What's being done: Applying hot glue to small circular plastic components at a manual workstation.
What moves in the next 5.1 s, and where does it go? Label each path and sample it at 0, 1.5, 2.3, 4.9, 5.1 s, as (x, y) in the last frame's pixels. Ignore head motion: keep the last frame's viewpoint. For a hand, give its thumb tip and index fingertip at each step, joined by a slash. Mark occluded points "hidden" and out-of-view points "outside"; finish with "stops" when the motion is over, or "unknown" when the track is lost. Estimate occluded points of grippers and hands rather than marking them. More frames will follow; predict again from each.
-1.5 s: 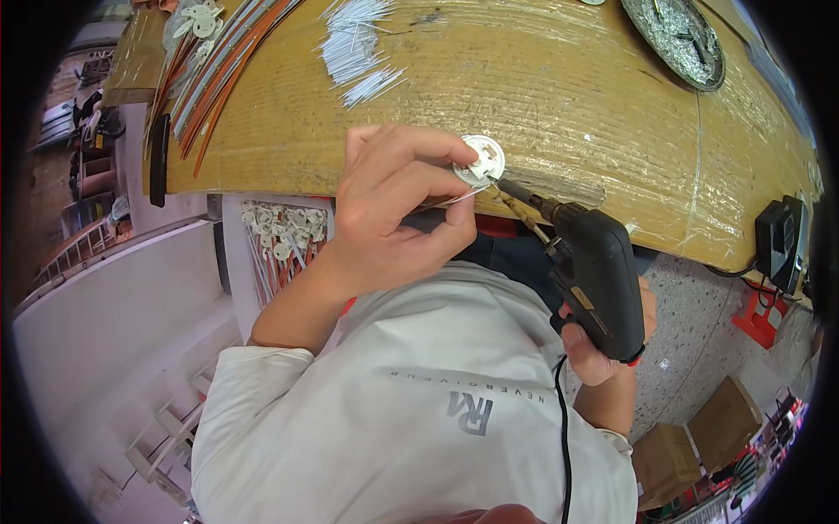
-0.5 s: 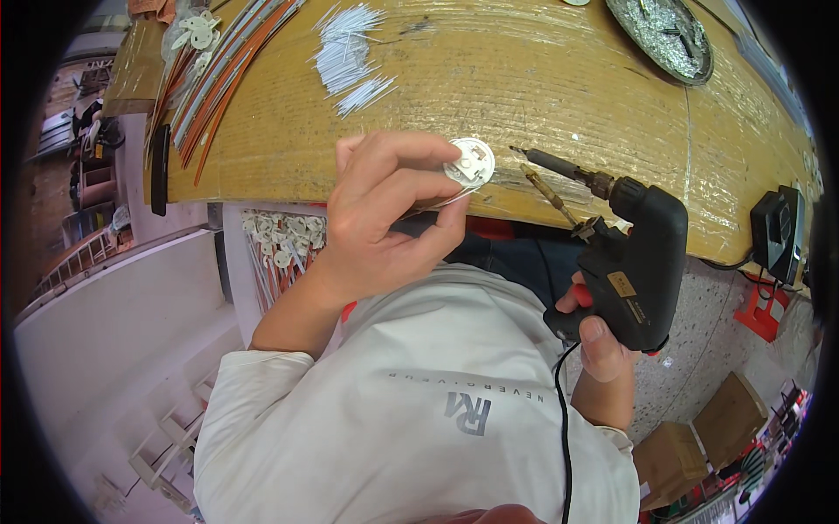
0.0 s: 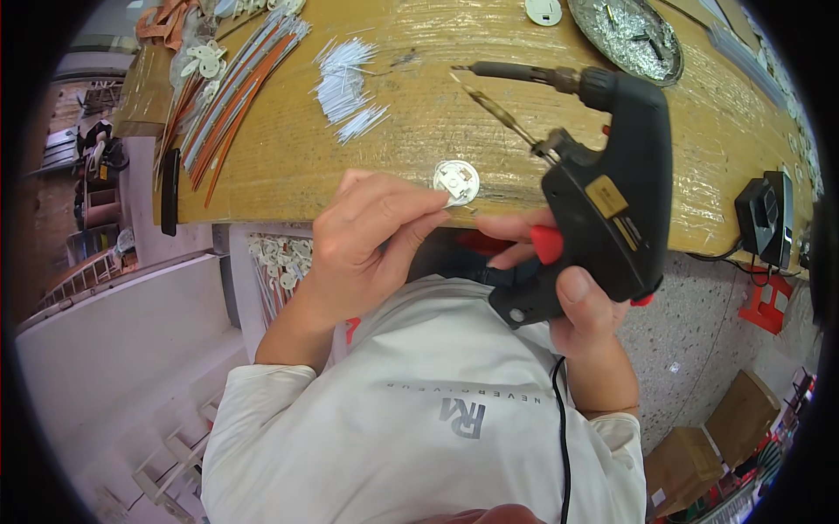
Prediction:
black soldering gun: (612, 183) (550, 141) (546, 139) (580, 221) (591, 221)
left hand: (438, 215)/(442, 194) (434, 198)/(437, 193) stops
right hand: (571, 273)/(523, 208) (528, 216)/(500, 176) (526, 216)/(499, 173) (578, 290)/(568, 242) (583, 291)/(574, 240)

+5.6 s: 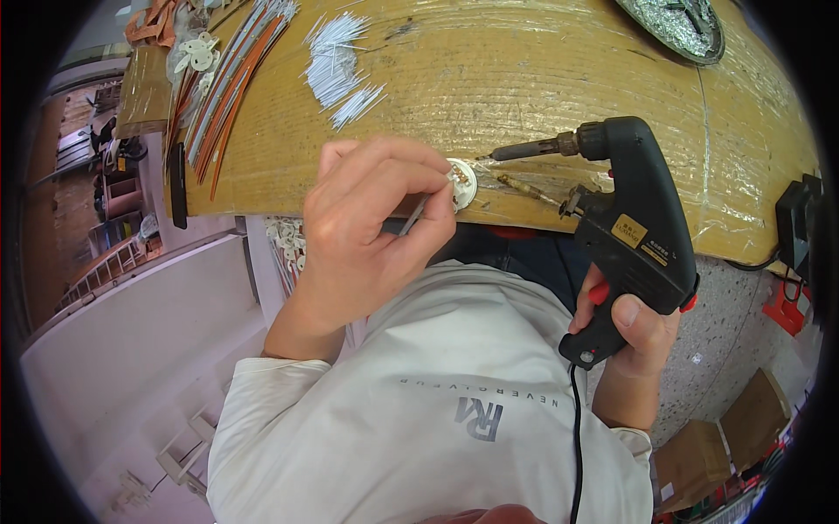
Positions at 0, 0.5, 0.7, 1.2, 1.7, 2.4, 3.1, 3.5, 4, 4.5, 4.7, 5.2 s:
black soldering gun: (633, 214) (676, 199) (709, 182) (742, 135) (726, 136) (706, 126) (712, 143) (713, 140) (717, 137) (718, 140) (718, 139) (712, 148)
white round plastic component: (456, 183) (448, 191) (443, 210) (286, 234) hidden hidden hidden hidden hidden hidden hidden hidden
grey flat ribbon wire: (413, 217) (413, 222) (390, 235) hidden hidden hidden hidden hidden hidden hidden hidden hidden
white round plastic component: hidden hidden hidden hidden hidden hidden outside (455, 154) (451, 155) (441, 159) stops
left hand: (436, 193)/(440, 188) (464, 222)/(435, 164) (446, 241)/(418, 192) (290, 245)/(280, 237) (302, 239)/(305, 215) outside outside (459, 192)/(445, 141) (469, 177)/(447, 136) (373, 125)/(359, 114) (376, 115)/(368, 113) (375, 126)/(365, 123)
right hand: (623, 308)/(610, 236) (662, 297)/(622, 233) (702, 278)/(652, 225) (744, 215)/(691, 167) (731, 207)/(686, 154) (707, 201)/(662, 147) (707, 212)/(667, 152) (705, 217)/(664, 150) (709, 221)/(665, 153) (708, 225)/(666, 156) (708, 226)/(663, 156) (699, 239)/(666, 159)

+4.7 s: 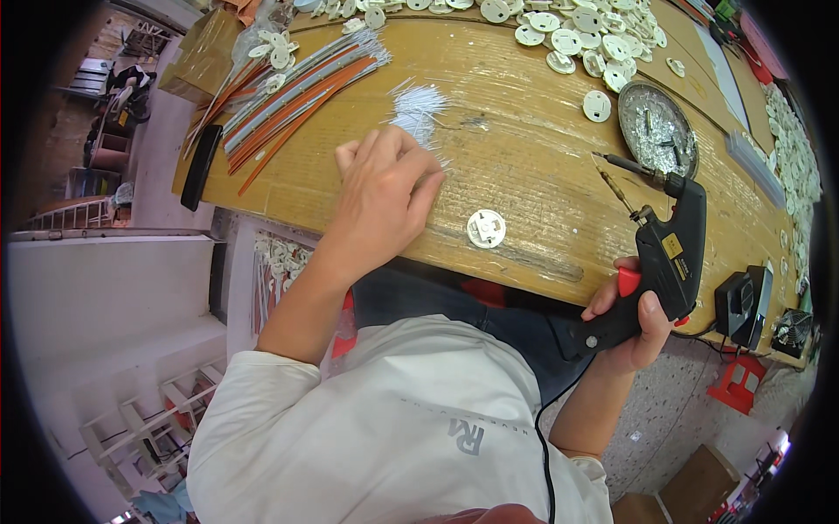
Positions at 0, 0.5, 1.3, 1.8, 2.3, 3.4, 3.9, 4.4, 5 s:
black soldering gun: (670, 244) (665, 249) (588, 272) (585, 272) (603, 271) (585, 219) (591, 224) (615, 233) (621, 235)
white round plastic component: (486, 228) (486, 228) (486, 228) (486, 228) (486, 228) (486, 228) (487, 244) stops
short white wire: hidden hidden (457, 227) (457, 228) (457, 227) (473, 220) (471, 230) (469, 240) (470, 241)
left hand: (439, 180)/(434, 176) (442, 189)/(439, 184) (471, 227)/(470, 222) (471, 228)/(470, 222) (472, 227)/(471, 221) (482, 224)/(481, 216) (485, 246)/(482, 237) (481, 241)/(480, 236) (478, 244)/(480, 239)
right hand: (654, 298)/(630, 253) (647, 306)/(631, 255) (571, 331)/(576, 318) (569, 331)/(574, 309) (582, 329)/(582, 306) (558, 283)/(542, 230) (551, 287)/(536, 231) (581, 289)/(560, 242) (587, 293)/(563, 244)

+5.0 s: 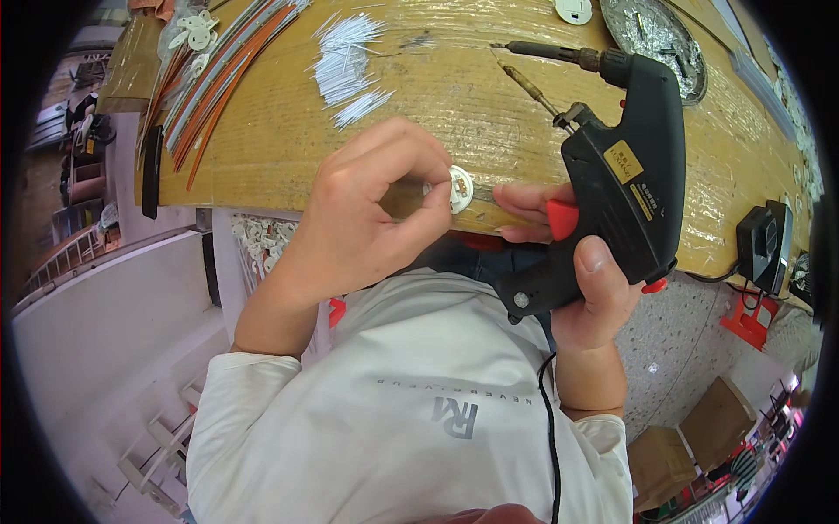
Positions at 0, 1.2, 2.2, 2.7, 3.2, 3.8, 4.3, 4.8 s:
black soldering gun: (629, 160) (622, 164) (594, 249) (590, 249) (604, 251) (612, 248) (579, 162) (565, 159)
right hand: (591, 243)/(553, 176) (583, 247)/(547, 187) (575, 318)/(561, 275) (574, 317)/(559, 274) (583, 321)/(563, 276) (589, 322)/(575, 257) (547, 248)/(506, 178) (543, 235)/(513, 175)

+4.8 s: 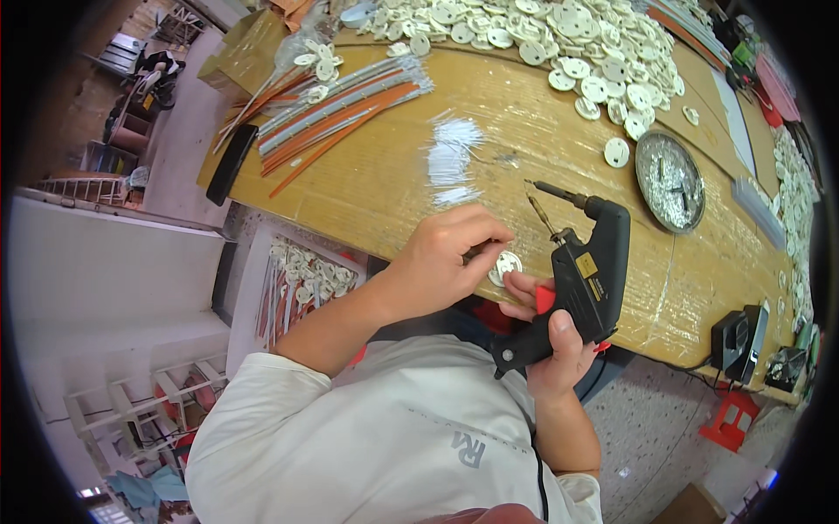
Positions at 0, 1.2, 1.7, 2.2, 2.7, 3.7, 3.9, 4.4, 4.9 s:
black soldering gun: (589, 265) (636, 290) (592, 291) (603, 300) (617, 293) (576, 345) (573, 347) (574, 347) (593, 344)
grey flat ribbon wire: hidden (499, 302) (498, 319) (480, 321) (465, 306) (475, 290) stops
left hand: (498, 243)/(506, 236) (471, 308)/(475, 301) (497, 328)/(508, 310) (507, 331)/(513, 317) (487, 304)/(498, 296) (487, 288)/(491, 284) stops
right hand: (566, 312)/(550, 271) (560, 318)/(588, 269) (525, 323)/(550, 283) (528, 324)/(558, 281) (549, 333)/(565, 287) (567, 386)/(573, 365) (565, 389)/(572, 360) (564, 391)/(572, 352) (569, 390)/(578, 361)

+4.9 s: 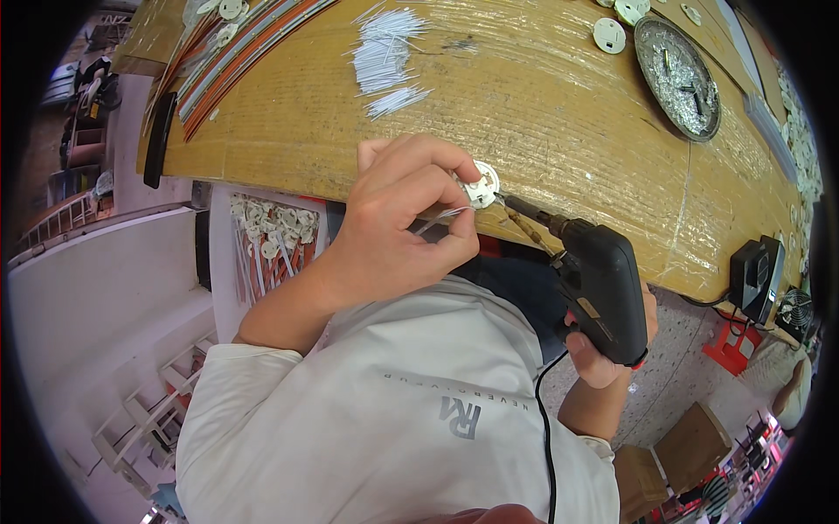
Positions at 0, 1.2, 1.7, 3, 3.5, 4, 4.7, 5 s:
black soldering gun: (599, 278) (634, 203) (622, 174) (614, 164) (598, 161) (609, 153) (622, 165) (629, 166)
white round plastic component: (477, 185) (484, 184) (482, 184) (482, 183) (479, 187) (488, 189) (489, 188) (497, 187)
grey flat ribbon wire: (437, 220) (436, 219) (429, 203) (445, 196) (424, 221) (420, 243) (428, 226) (431, 229)
left hand: (456, 215)/(459, 211) (470, 216)/(471, 206) (461, 195)/(464, 185) (466, 191)/(471, 185) (464, 187)/(469, 180) (468, 187)/(475, 181) (468, 182)/(467, 176) (465, 178)/(467, 171)
right hand: (574, 336)/(582, 300) (576, 290)/(545, 198) (570, 251)/(550, 185) (564, 242)/(541, 177) (553, 233)/(536, 179) (559, 226)/(538, 164) (578, 227)/(555, 176) (586, 228)/(557, 177)

